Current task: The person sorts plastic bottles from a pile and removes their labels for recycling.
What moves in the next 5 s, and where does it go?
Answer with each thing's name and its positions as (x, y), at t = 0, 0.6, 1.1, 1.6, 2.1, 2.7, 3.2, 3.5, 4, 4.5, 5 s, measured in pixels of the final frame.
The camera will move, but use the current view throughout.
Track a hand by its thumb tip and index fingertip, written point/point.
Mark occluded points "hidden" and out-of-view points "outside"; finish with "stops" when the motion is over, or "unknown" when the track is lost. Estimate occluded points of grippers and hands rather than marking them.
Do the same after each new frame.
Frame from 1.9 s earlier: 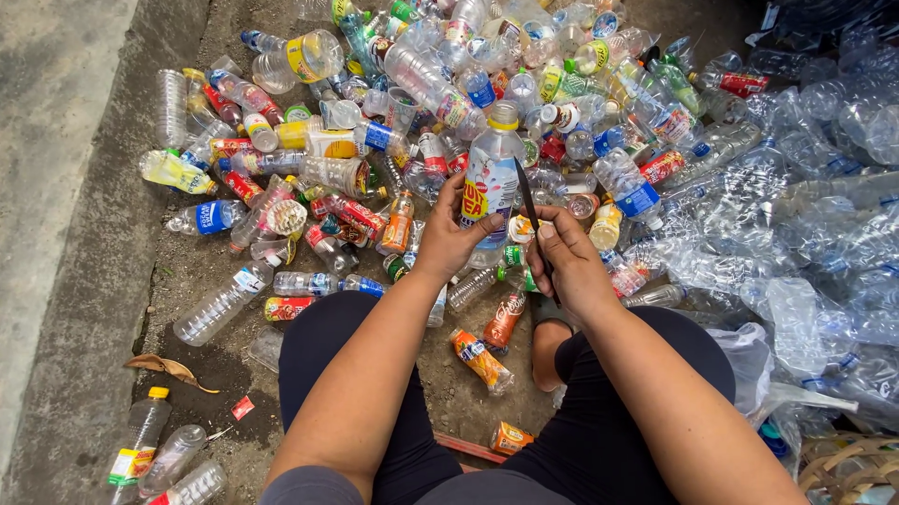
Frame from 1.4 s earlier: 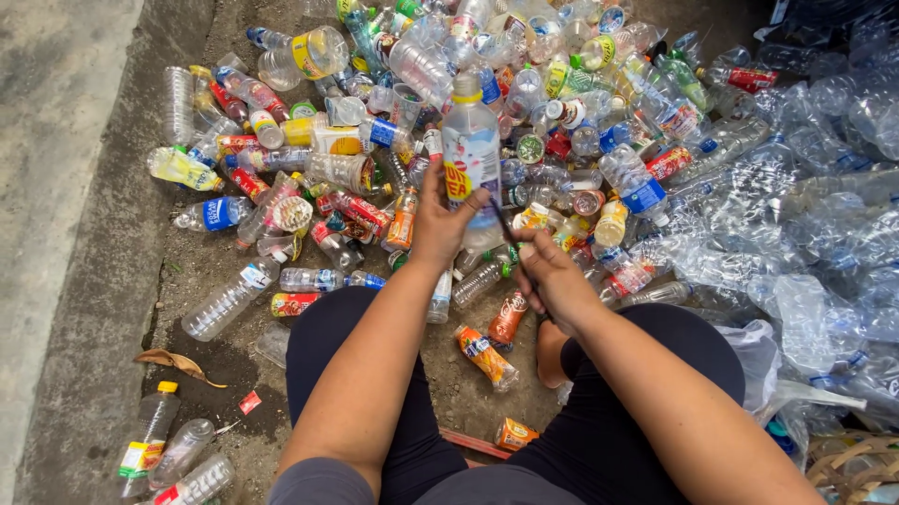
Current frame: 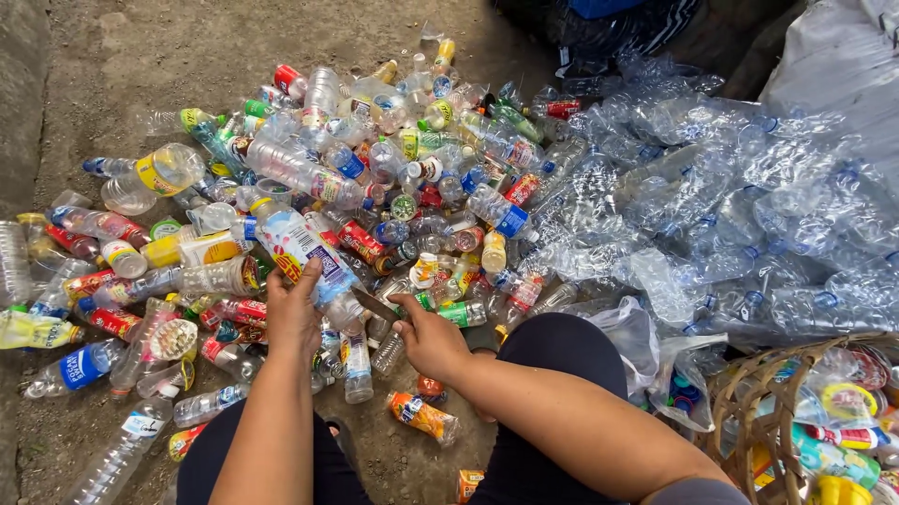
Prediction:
clear tea bottle with yellow neck: (306, 261) (313, 266) (314, 259) (324, 255) (320, 255) (321, 251) (325, 251) (322, 252) (327, 253) (352, 261) (362, 261)
light blue and yellow tea label: (303, 255) (308, 259) (312, 257) (321, 251) (317, 250) (319, 246) (324, 247) (321, 248) (326, 250) (347, 253) (358, 258)
small dark knife: (389, 311) (388, 314) (392, 311) (398, 303) (401, 300) (401, 301) (399, 302) (401, 301) (399, 302) (401, 286) (402, 289)
left hand: (319, 254)/(290, 259) (322, 256)/(296, 263) (325, 260)/(301, 265) (339, 252)/(312, 254) (339, 250)/(307, 256) (336, 248)/(306, 252) (348, 250)/(313, 252) (340, 250)/(307, 255) (349, 249)/(318, 253) (373, 261)/(339, 260) (378, 267)/(344, 263)
right hand: (401, 326)/(390, 304) (400, 327)/(386, 309) (405, 329)/(393, 307) (411, 313)/(394, 296) (413, 313)/(402, 293) (412, 315)/(403, 296) (412, 315)/(402, 295) (414, 315)/(404, 295) (411, 313)/(399, 295) (412, 301)/(403, 277) (413, 300)/(404, 272)

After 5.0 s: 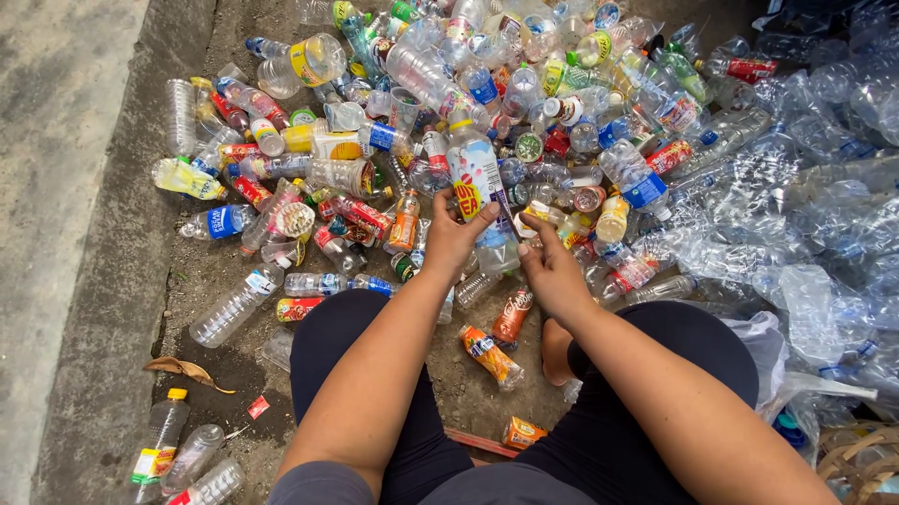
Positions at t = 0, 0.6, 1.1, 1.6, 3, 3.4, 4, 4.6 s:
clear tea bottle with yellow neck: (480, 194) (515, 214) (497, 203) (474, 194) (495, 215) (489, 216) (484, 215) (495, 217)
light blue and yellow tea label: (478, 189) (513, 217) (495, 203) (473, 193) (493, 208) (490, 206) (484, 205) (494, 210)
small dark knife: (515, 233) (564, 217) (549, 218) (518, 224) (526, 229) (524, 226) (524, 224) (532, 219)
left hand: (497, 203)/(460, 191) (527, 248)/(497, 200) (510, 226)/(476, 191) (492, 215)/(453, 185) (510, 232)/(480, 211) (504, 230)/(475, 211) (495, 225)/(467, 208) (510, 234)/(479, 213)
right hand: (524, 248)/(522, 216) (527, 224)/(544, 214) (530, 221)/(535, 210) (525, 240)/(522, 225) (531, 238)/(531, 217) (529, 236)/(527, 215) (533, 237)/(530, 216) (537, 233)/(534, 214)

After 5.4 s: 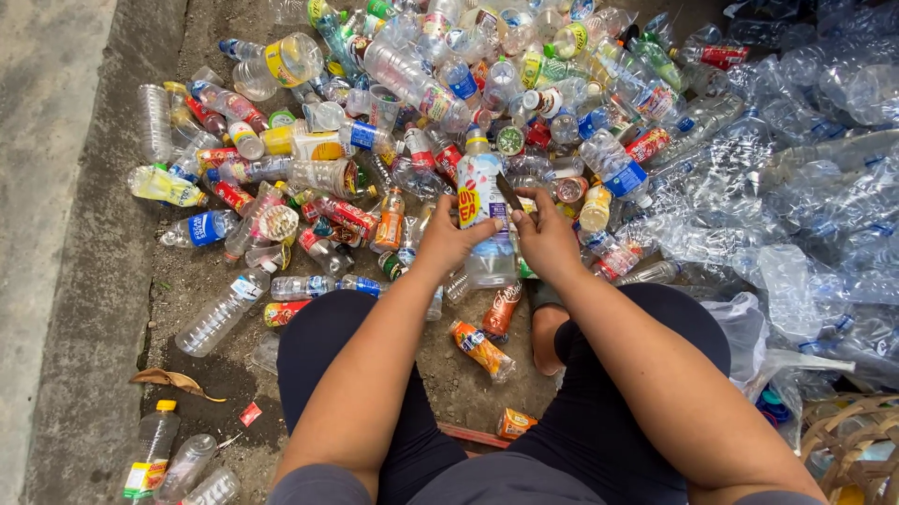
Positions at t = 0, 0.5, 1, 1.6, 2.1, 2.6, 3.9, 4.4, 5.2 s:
clear tea bottle with yellow neck: (485, 208) (486, 210) (484, 211) (466, 219) (485, 212) (467, 214) (449, 180) (453, 185) (478, 199)
light blue and yellow tea label: (483, 201) (485, 202) (483, 201) (468, 209) (485, 205) (469, 205) (443, 172) (456, 182) (475, 192)
small dark knife: (515, 203) (516, 203) (517, 203) (520, 203) (519, 207) (521, 204) (501, 214) (518, 206) (519, 196)
left hand: (500, 227)/(469, 205) (503, 229)/(472, 207) (500, 230)/(469, 206) (478, 237)/(456, 209) (498, 234)/(469, 207) (474, 237)/(454, 203) (462, 195)/(429, 179) (456, 202)/(434, 181) (482, 223)/(456, 187)
right hand: (519, 215)/(516, 198) (519, 217)/(518, 198) (520, 213)/(518, 192) (523, 216)/(524, 188) (519, 213)/(516, 194) (525, 213)/(525, 186) (505, 230)/(497, 196) (519, 216)/(514, 189) (523, 211)/(532, 168)

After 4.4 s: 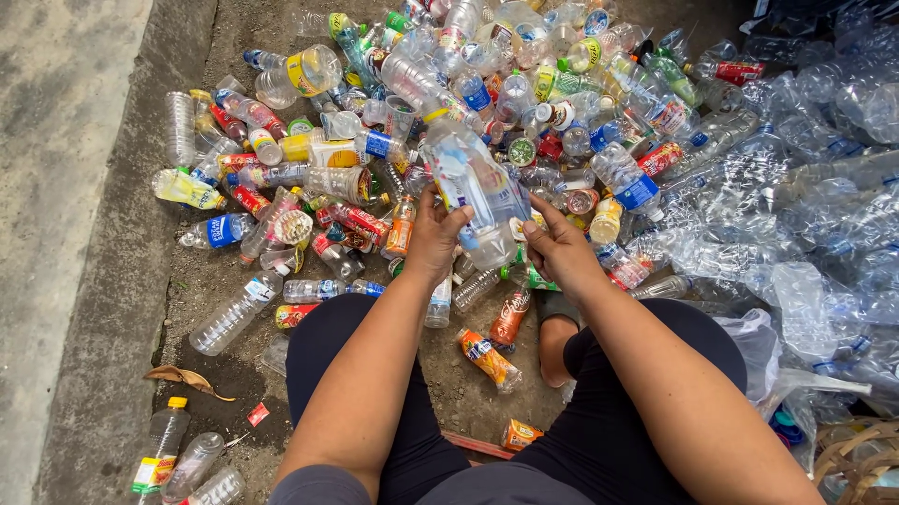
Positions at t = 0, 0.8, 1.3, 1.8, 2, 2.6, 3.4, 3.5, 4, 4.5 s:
clear tea bottle with yellow neck: (466, 191) (490, 205) (504, 216) (501, 213) (491, 208) (504, 207) (504, 210) (502, 209) (490, 212) (480, 204)
light blue and yellow tea label: (469, 188) (488, 198) (501, 209) (514, 203) (491, 201) (487, 200) (470, 189) (469, 188) (486, 190) (599, 155)
small dark knife: (530, 213) (531, 203) (538, 199) (562, 211) (560, 218) (542, 215) (554, 205) (547, 208) (532, 211) (667, 156)
left hand: (469, 208)/(448, 187) (494, 229)/(469, 194) (506, 241)/(482, 204) (501, 238)/(485, 202) (495, 228)/(470, 201) (504, 235)/(479, 202) (472, 204)/(459, 189) (473, 205)/(461, 191) (453, 200)/(476, 202) (469, 193)/(478, 194)
right hand: (531, 223)/(526, 196) (535, 218)/(545, 176) (538, 209)/(540, 178) (532, 215)/(557, 197) (534, 224)/(546, 207) (508, 233)/(535, 203) (524, 223)/(537, 212) (514, 229)/(532, 208) (496, 227)/(518, 198) (632, 175)/(640, 176)

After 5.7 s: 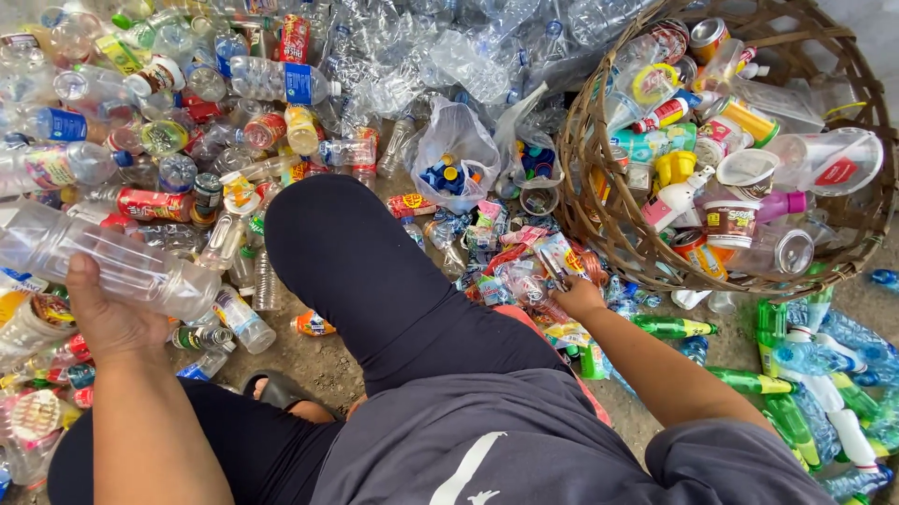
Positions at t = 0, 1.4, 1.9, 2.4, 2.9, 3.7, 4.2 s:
clear tea bottle with yellow neck: (105, 262) (152, 258) (119, 273) (123, 273) (112, 277) (120, 241) (109, 239)
small dark knife: hidden hidden (147, 232) (140, 227) (135, 222) (139, 196) (134, 199)
left hand: (82, 264)/(101, 228) (159, 243)/(135, 245) (82, 279)/(94, 275) (118, 276)/(112, 280) (104, 285)/(90, 283) (139, 274)/(140, 271) (148, 267)/(139, 270)
right hand: (552, 293)/(564, 285) (211, 225)/(211, 193) (157, 278)/(153, 258) (162, 271)/(166, 260) (135, 252)/(155, 249) (133, 224)/(157, 223) (148, 239)/(163, 231)

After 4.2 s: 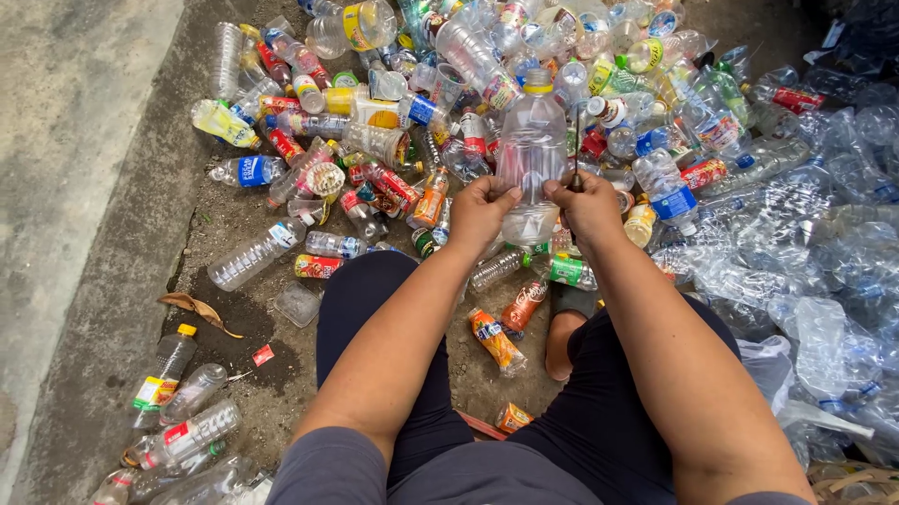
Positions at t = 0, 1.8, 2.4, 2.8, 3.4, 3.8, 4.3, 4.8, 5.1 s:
small dark knife: (576, 161) (397, 216) (620, 182) (636, 210) (613, 252) (615, 243) (586, 218) (610, 194) (623, 190)
small water bottle with blue cap: (334, 245) (334, 245) (334, 245) (334, 245) (334, 245) (340, 254) (364, 211) (585, 211) (621, 225)
left hand: (521, 192)/(514, 188) outside (236, 436)/(219, 439) (376, 307)/(362, 296) (362, 276)/(360, 257) (362, 276)/(366, 265) (382, 249)/(362, 222) (550, 253)/(554, 197) (576, 263)/(563, 211)
right hand: (548, 184)/(559, 189) (384, 233)/(373, 225) (600, 199)/(595, 197) (619, 233)/(618, 231) (602, 276)/(603, 285) (602, 269)/(597, 284) (579, 231)/(569, 230) (605, 206)/(606, 211) (611, 206)/(615, 216)

